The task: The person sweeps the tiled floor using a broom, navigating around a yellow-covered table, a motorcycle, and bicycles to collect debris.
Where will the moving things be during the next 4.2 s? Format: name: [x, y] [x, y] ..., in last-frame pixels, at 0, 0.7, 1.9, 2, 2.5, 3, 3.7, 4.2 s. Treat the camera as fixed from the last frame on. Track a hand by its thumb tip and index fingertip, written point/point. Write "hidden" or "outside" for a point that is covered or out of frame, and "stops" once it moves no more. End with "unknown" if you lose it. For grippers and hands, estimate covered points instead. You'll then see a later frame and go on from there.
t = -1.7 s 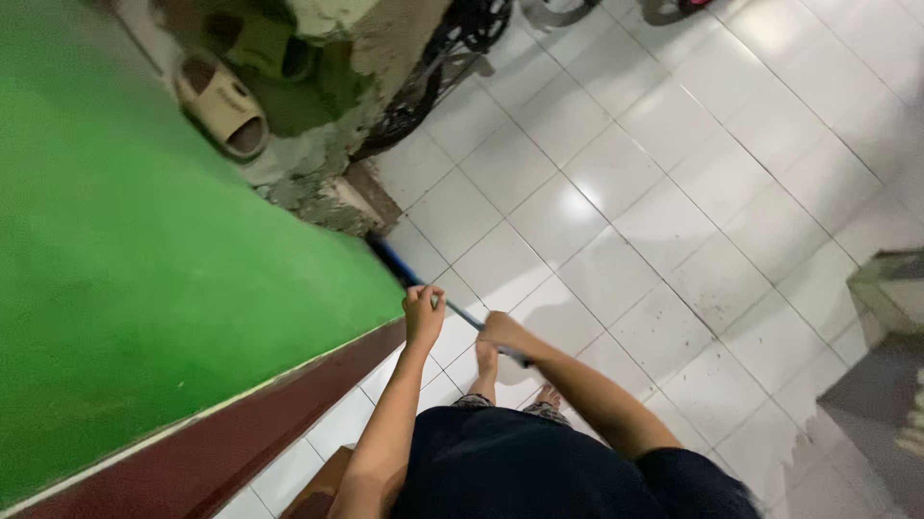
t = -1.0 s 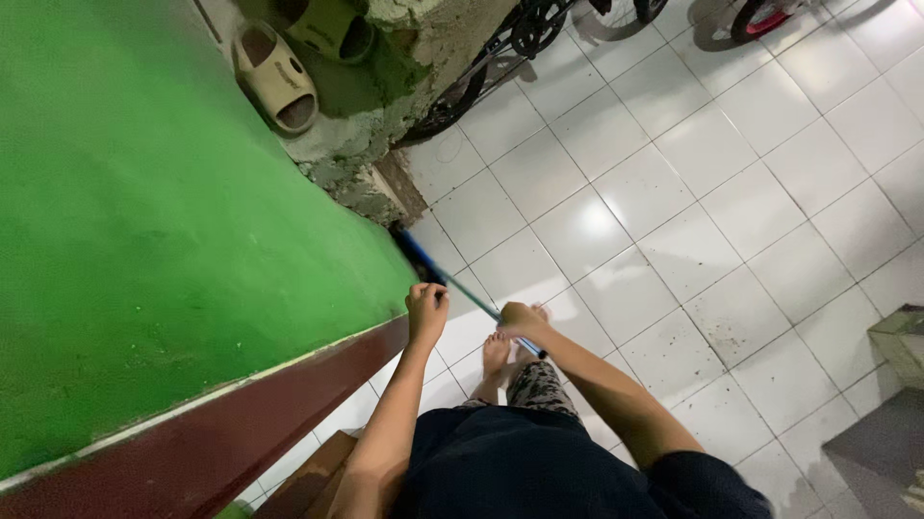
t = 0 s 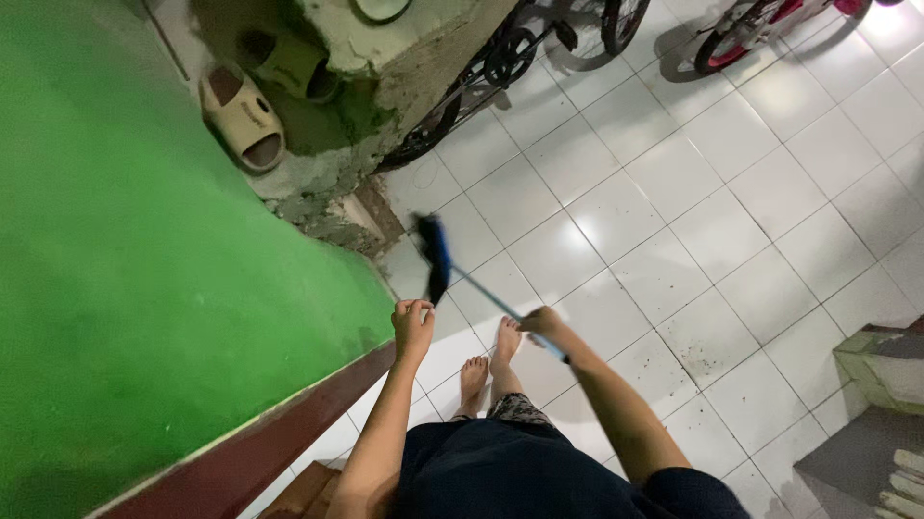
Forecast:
blue broom with black bristles: [481, 290] [448, 243] [544, 252] [587, 261] [551, 231] [491, 211] [602, 201] [540, 127]
left hand: [433, 314]/[430, 310] [442, 293]/[439, 287] [490, 232]/[489, 225] [488, 225]/[486, 219] [488, 198]/[489, 191] [456, 186]/[455, 182] [497, 168]/[498, 164] [499, 145]/[498, 142]
right hand: [518, 326]/[520, 329] [480, 278]/[486, 281] [576, 296]/[579, 298] [609, 302]/[613, 305] [562, 281]/[565, 280] [511, 253]/[506, 247] [595, 257]/[602, 257] [552, 162]/[553, 165]

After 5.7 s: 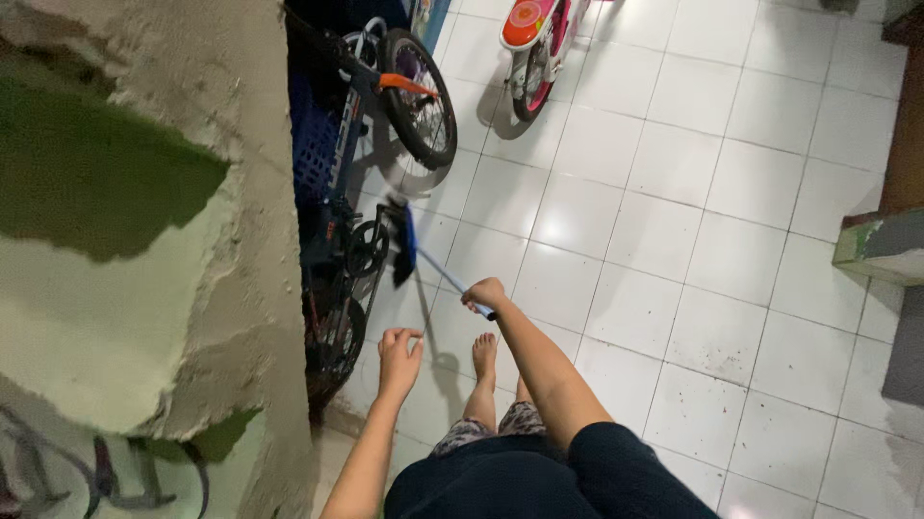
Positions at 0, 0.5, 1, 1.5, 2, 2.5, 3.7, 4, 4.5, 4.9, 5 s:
blue broom with black bristles: [439, 268] [630, 289] [491, 291] [462, 259] [514, 271] [599, 314] [683, 485] [631, 478] outside outside outside
left hand: [422, 345]/[419, 337] [466, 309]/[465, 301] [458, 305]/[457, 298] [431, 314]/[429, 306] [459, 308]/[458, 301] [507, 297]/[508, 291] [636, 403]/[636, 395] [674, 445]/[676, 438] [666, 455]/[669, 449] [653, 458]/[657, 455] [648, 455]/[652, 452]
right hand: [461, 299]/[465, 301] [618, 337]/[619, 344] [526, 337]/[534, 341] [489, 304]/[496, 310] [554, 315]/[552, 317] [607, 367]/[607, 365] outside outside outside outside outside

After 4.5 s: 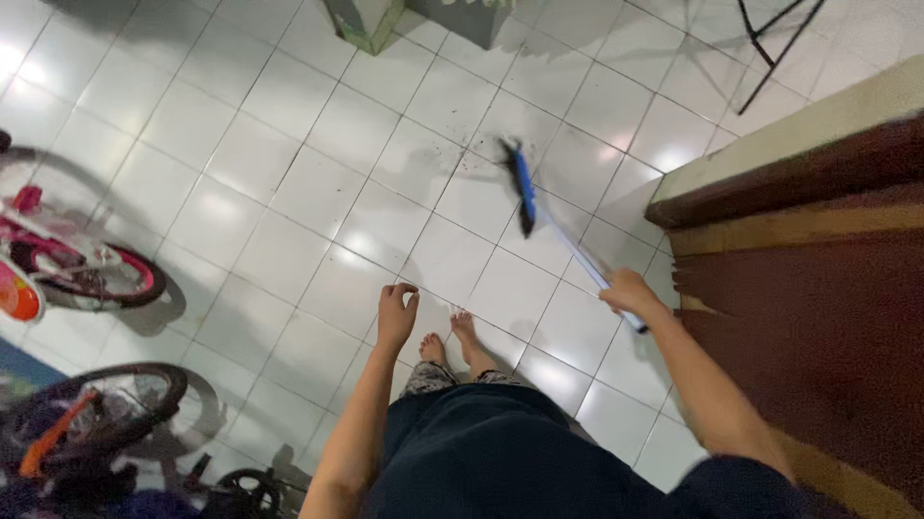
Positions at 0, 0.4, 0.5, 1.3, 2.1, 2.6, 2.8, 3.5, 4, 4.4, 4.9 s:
blue broom with black bristles: [570, 245] [537, 350] [540, 352] [463, 222] [535, 152] [384, 189] [391, 140] [483, 110] [521, 123] [621, 104] [534, 119]
left hand: [416, 295]/[414, 290] [423, 304]/[422, 298] [421, 307]/[420, 301] [407, 240]/[405, 236] [425, 175]/[422, 173] [381, 196]/[379, 195] [364, 185]/[361, 184] [397, 81]/[388, 72] [451, 82]/[441, 77] [488, 75]/[479, 73] [527, 77]/[520, 74]
right hand: [607, 299]/[607, 294] [592, 403]/[588, 381] [593, 400]/[588, 379] [511, 255]/[506, 250] [566, 179]/[572, 177] [425, 208]/[422, 200] [426, 162]/[426, 160] [520, 144]/[517, 140] [565, 134]/[570, 139] [653, 138]/[660, 143] [566, 145]/[565, 148]

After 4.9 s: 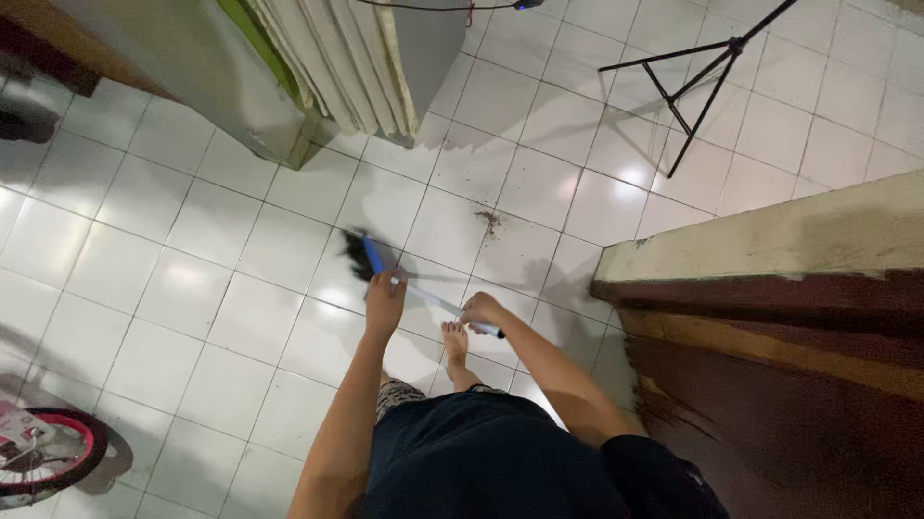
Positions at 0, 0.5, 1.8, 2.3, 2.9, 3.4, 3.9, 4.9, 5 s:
blue broom with black bristles: [427, 296] [577, 264] [446, 278] [256, 316] [189, 309] [167, 328] [140, 360] [119, 342] [133, 350]
left hand: [401, 280]/[397, 271] [434, 269]/[429, 261] [403, 280]/[391, 273] [249, 308]/[254, 303] [185, 323]/[196, 314] [85, 359]/[109, 346] [39, 367]/[59, 365] [19, 358]/[35, 358] [39, 355]/[54, 358]
right hand: [462, 321]/[463, 319] [602, 313]/[604, 309] [512, 320]/[501, 297] [393, 310]/[380, 292] [234, 308]/[257, 290] [183, 333]/[182, 318] [152, 354]/[194, 357] [126, 346]/[165, 340] [117, 347]/[161, 356]

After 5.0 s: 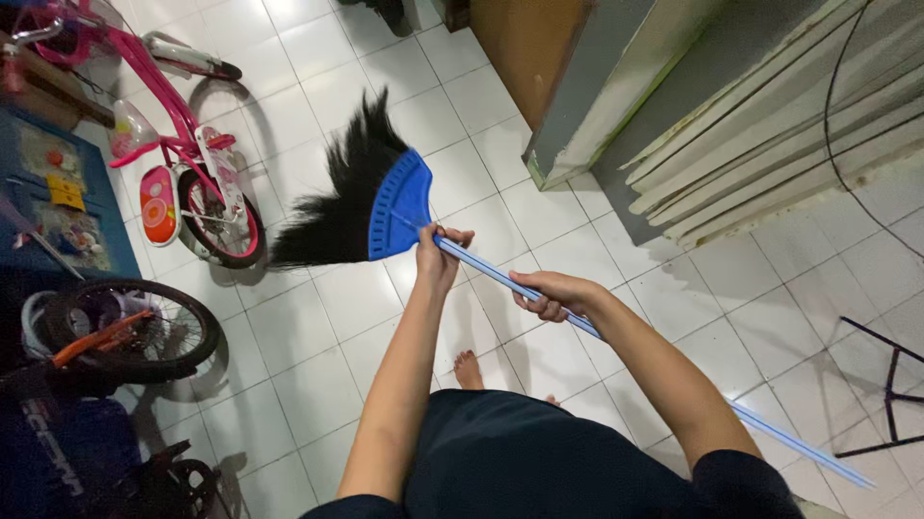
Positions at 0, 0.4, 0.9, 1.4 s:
left hand: [431, 222]/[440, 232] [435, 229]/[441, 236] [416, 229]/[430, 244] [434, 240]/[434, 264]
right hand: [509, 271]/[520, 298] [514, 278]/[524, 268] [504, 287]/[521, 280] [501, 286]/[525, 306]

